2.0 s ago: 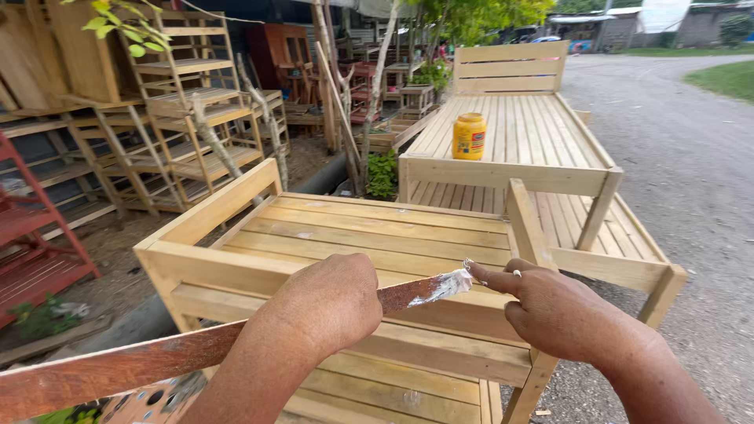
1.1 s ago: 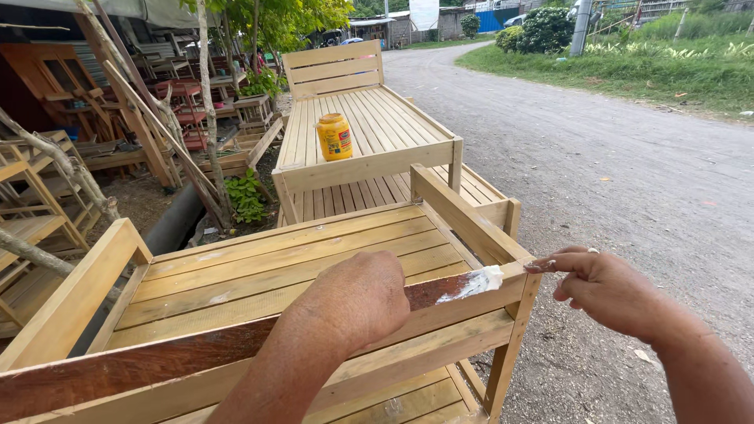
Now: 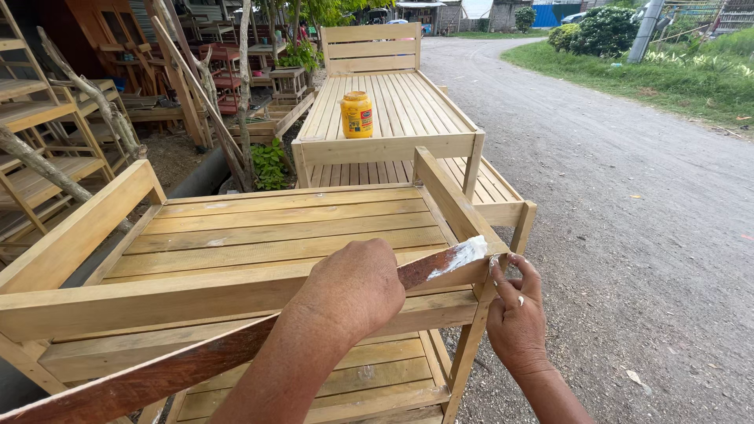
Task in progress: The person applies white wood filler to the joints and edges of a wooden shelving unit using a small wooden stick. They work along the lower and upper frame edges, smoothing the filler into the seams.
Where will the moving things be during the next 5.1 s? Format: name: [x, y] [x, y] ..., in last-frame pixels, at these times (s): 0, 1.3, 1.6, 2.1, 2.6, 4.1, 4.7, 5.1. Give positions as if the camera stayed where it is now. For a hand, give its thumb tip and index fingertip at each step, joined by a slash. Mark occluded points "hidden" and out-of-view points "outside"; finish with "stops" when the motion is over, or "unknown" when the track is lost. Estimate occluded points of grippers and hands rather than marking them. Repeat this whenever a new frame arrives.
left hand: [388, 291]/[380, 293] [395, 277]/[390, 283] [393, 285]/[387, 290] [398, 286]/[395, 290] [403, 283]/[402, 286] [395, 286]/[395, 285] stops
right hand: [503, 297]/[491, 265] [490, 298]/[483, 259] [490, 298]/[490, 255] [490, 296]/[484, 261] [500, 293]/[485, 257] [497, 305]/[488, 275] [492, 310]/[480, 280] [491, 311]/[483, 278]

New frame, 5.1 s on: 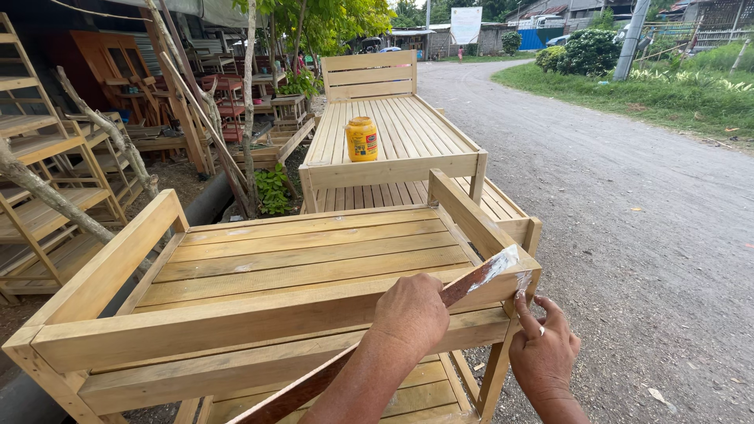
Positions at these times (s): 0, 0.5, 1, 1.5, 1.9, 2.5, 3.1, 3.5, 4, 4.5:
right hand: [528, 333]/[516, 299] [518, 322]/[527, 276] [533, 314]/[525, 272] [528, 308]/[510, 270] [542, 298]/[522, 277] [523, 326]/[525, 294] [532, 305]/[518, 280] [531, 319]/[523, 296] [520, 327]/[518, 302] [517, 324]/[512, 301]

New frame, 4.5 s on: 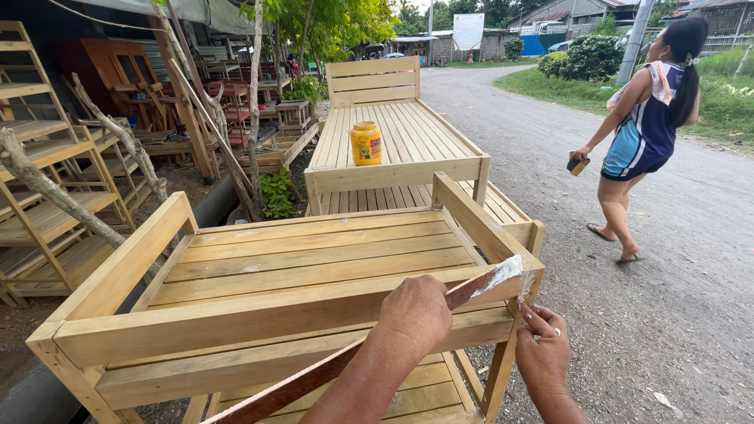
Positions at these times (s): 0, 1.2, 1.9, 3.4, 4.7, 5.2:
right hand: [523, 328]/[519, 305] [515, 328]/[520, 297] [512, 327]/[511, 303] [518, 330]/[518, 302] [525, 315]/[526, 288] [532, 319]/[534, 296]

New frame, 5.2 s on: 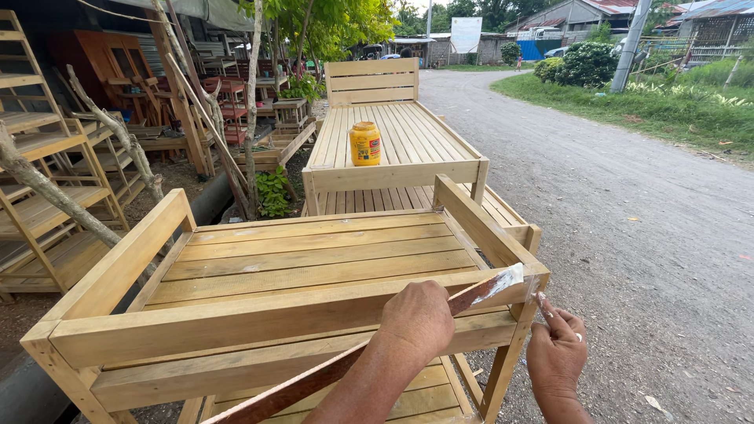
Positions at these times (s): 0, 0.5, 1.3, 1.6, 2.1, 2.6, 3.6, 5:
left hand: [446, 317]/[441, 320] [445, 324]/[437, 325] [458, 301]/[451, 305] [461, 298]/[452, 302] [457, 297]/[450, 300] [458, 298]/[448, 300] [451, 294]/[454, 296] [441, 286]/[441, 289]
right hand: [536, 324]/[538, 301] [523, 328]/[526, 308] [533, 341]/[517, 317] [529, 338]/[512, 312] [527, 332]/[525, 324] [542, 305]/[528, 274] [529, 341]/[516, 315] [507, 345]/[514, 309]

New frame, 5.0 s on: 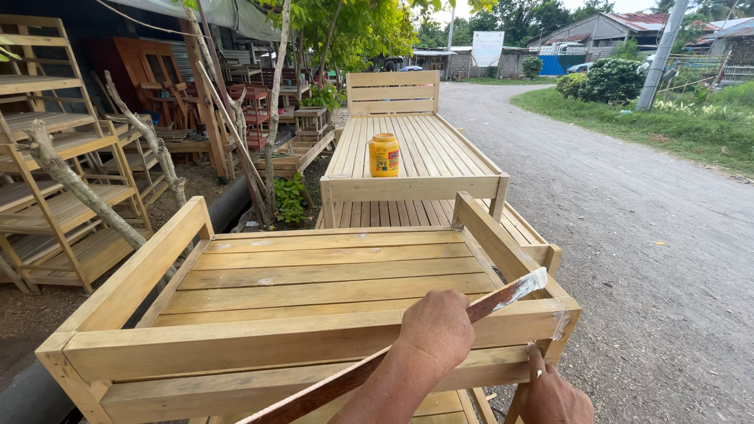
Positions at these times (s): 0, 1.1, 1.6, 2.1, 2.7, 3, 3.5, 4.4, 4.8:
left hand: [461, 322]/[460, 325] [462, 322]/[463, 324] [465, 321]/[461, 324] [466, 324]/[461, 325] [465, 320]/[462, 321] [473, 324]/[472, 323] [471, 327]/[471, 331] [475, 322]/[478, 328] [477, 326]/[481, 329]
right hand: [529, 384]/[537, 345] [540, 399]/[536, 348] [554, 391]/[545, 362] [544, 385]/[542, 358] [531, 373]/[528, 340] [562, 350]/[572, 322] [568, 345]/[565, 321] [537, 378]/[544, 347] [542, 381]/[546, 352]

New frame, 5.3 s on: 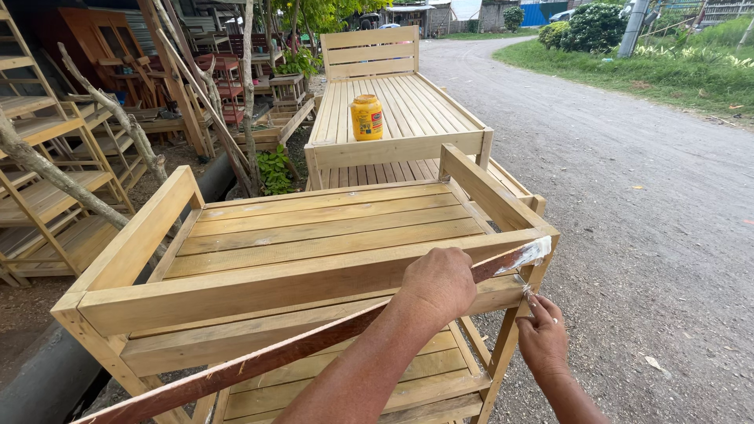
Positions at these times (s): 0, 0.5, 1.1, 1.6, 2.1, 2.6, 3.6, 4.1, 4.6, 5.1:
left hand: [463, 281]/[459, 283] [458, 283]/[456, 284] [458, 286]/[460, 286] [462, 295]/[459, 294] [475, 299]/[466, 296] [475, 293]/[467, 291] [470, 292]/[464, 291] [468, 294]/[461, 290] stops
right hand: [522, 319]/[528, 298] [520, 321]/[518, 304] [521, 326]/[515, 313] [515, 324]/[516, 302] [517, 329]/[514, 312] [526, 321]/[525, 308] [498, 338]/[519, 309] [501, 344]/[520, 310] [490, 341]/[519, 313] [490, 330]/[521, 305]

